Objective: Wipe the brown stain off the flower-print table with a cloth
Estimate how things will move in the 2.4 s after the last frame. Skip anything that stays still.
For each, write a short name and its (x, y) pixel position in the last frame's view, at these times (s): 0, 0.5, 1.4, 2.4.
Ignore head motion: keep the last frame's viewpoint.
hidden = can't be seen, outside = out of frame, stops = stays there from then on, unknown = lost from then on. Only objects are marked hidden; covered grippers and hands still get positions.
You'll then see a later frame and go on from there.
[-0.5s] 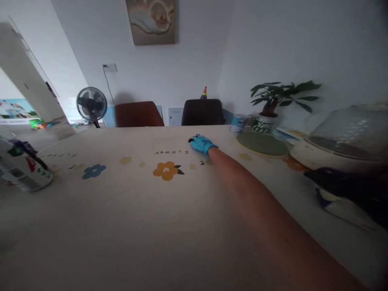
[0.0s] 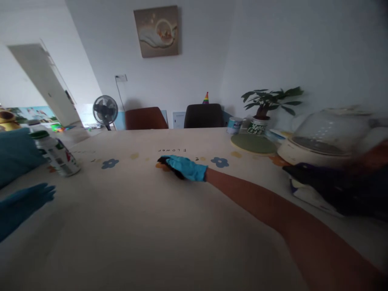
dark cleaning cloth: (193, 153) (192, 174) (244, 178) hidden

